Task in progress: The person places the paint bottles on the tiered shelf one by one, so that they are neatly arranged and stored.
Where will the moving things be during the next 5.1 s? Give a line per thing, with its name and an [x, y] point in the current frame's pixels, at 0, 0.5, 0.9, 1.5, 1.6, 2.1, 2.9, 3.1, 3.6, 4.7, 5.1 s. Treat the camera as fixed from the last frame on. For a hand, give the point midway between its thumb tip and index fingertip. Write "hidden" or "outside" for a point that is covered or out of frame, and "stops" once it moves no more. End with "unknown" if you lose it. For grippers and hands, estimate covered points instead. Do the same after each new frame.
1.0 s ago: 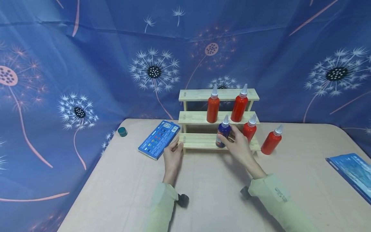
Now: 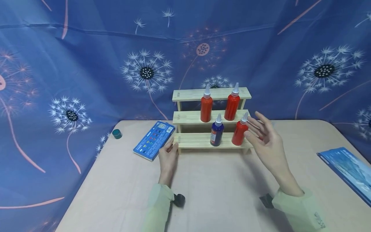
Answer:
red paint bottle with white nozzle: [264, 139] [264, 139] [264, 139] [264, 139] [264, 139] [265, 140] [258, 144] [252, 144] [228, 146] [193, 134] [193, 132]
right hand: [254, 122] [282, 121] [287, 125] [275, 132] [272, 132] [268, 135] [261, 138] [253, 140] [228, 142] [192, 131] [192, 128]

